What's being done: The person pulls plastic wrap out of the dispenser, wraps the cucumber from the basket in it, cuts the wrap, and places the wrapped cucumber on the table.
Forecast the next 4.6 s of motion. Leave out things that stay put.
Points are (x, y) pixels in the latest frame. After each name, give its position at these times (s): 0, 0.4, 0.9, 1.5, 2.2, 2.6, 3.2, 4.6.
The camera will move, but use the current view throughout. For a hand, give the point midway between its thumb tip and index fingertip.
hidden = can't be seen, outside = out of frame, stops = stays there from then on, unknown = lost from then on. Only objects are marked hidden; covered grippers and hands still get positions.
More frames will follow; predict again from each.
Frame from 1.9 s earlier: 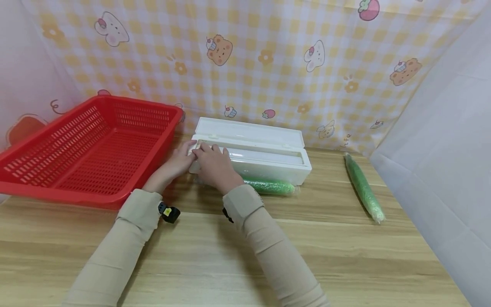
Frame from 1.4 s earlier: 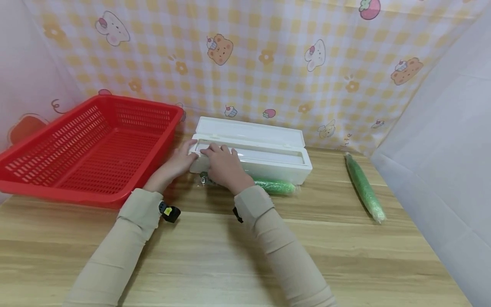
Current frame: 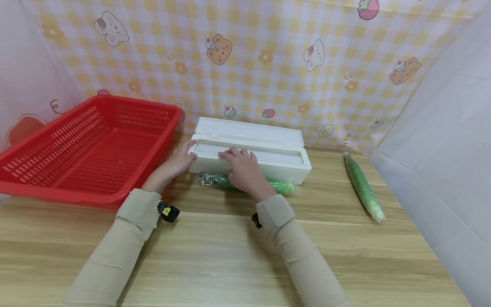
right hand: (222, 161) (230, 162) (241, 163) (246, 164) (249, 165) (250, 165) (251, 166) (271, 170)

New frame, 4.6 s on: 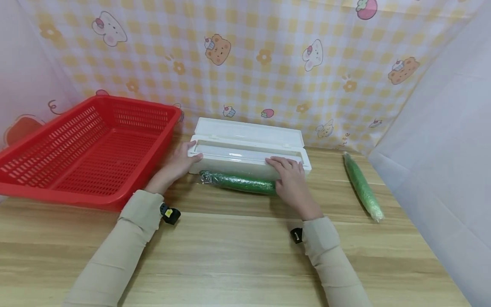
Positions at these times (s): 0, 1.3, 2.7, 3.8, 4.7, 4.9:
right hand: (270, 169) (293, 171) (302, 169) (274, 186) (265, 191) (265, 192)

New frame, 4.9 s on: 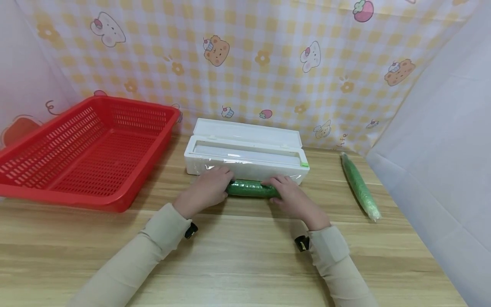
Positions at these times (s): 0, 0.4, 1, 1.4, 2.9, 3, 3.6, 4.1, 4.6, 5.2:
cucumber in plastic wrap: (249, 188) (248, 191) (248, 196) (247, 201) (244, 204) (244, 204) (244, 200) (246, 196) stops
left hand: (227, 187) (228, 191) (228, 197) (226, 200) (226, 204) (227, 203) (225, 194) (238, 194) (236, 190) (232, 193)
right hand: (264, 192) (265, 193) (262, 199) (262, 203) (262, 211) (262, 212) (261, 201) stops

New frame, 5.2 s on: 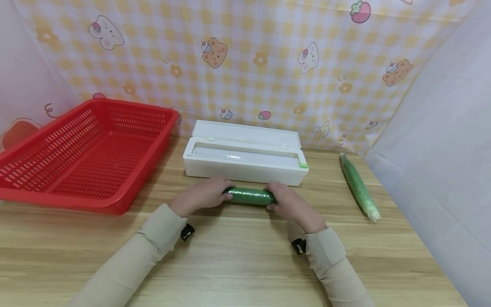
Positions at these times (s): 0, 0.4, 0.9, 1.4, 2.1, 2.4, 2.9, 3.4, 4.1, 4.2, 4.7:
cucumber in plastic wrap: (245, 195) (245, 191) (250, 193) (251, 202) (260, 203) (258, 204) (256, 210) (259, 214) (258, 216) (259, 216) (254, 202)
left hand: (231, 194) (237, 195) (243, 199) (251, 215) (268, 206) (264, 203) (269, 217) (274, 215) (257, 222) (261, 221) (262, 207)
right hand: (263, 200) (256, 193) (283, 181) (294, 175) (330, 179) (309, 176) (312, 188) (298, 198) (301, 195) (303, 193) (302, 182)

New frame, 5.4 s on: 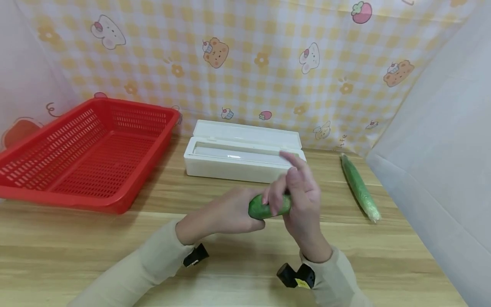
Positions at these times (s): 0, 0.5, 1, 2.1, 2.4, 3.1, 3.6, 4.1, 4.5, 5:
cucumber in plastic wrap: (254, 207) (253, 203) (250, 210) (253, 201) (252, 200) (260, 217) (279, 193) (279, 191) (281, 204) (282, 188)
left hand: (263, 219) (259, 206) (261, 221) (254, 203) (257, 204) (270, 229) (259, 206) (251, 203) (251, 230) (247, 195)
right hand: (283, 165) (293, 171) (290, 204) (287, 168) (286, 165) (299, 200) (378, 176) (368, 168) (370, 173) (364, 166)

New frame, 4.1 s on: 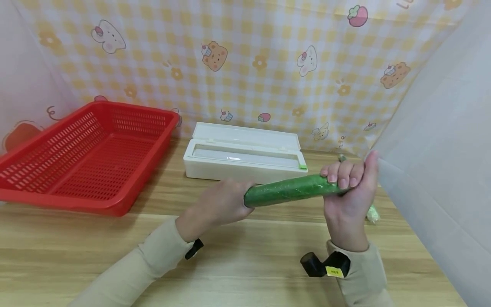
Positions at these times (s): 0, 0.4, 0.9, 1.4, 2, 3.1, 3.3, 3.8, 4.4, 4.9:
cucumber in plastic wrap: (278, 192) (280, 205) (281, 189) (279, 195) (272, 184) (255, 169) (244, 169) (247, 177) (254, 176) (278, 188)
left hand: (250, 204) (250, 231) (246, 196) (246, 211) (241, 188) (219, 182) (214, 186) (216, 184) (218, 186) (234, 206)
right hand: (364, 169) (367, 174) (361, 167) (363, 174) (359, 169) (317, 143) (294, 168) (303, 185) (287, 178) (361, 176)

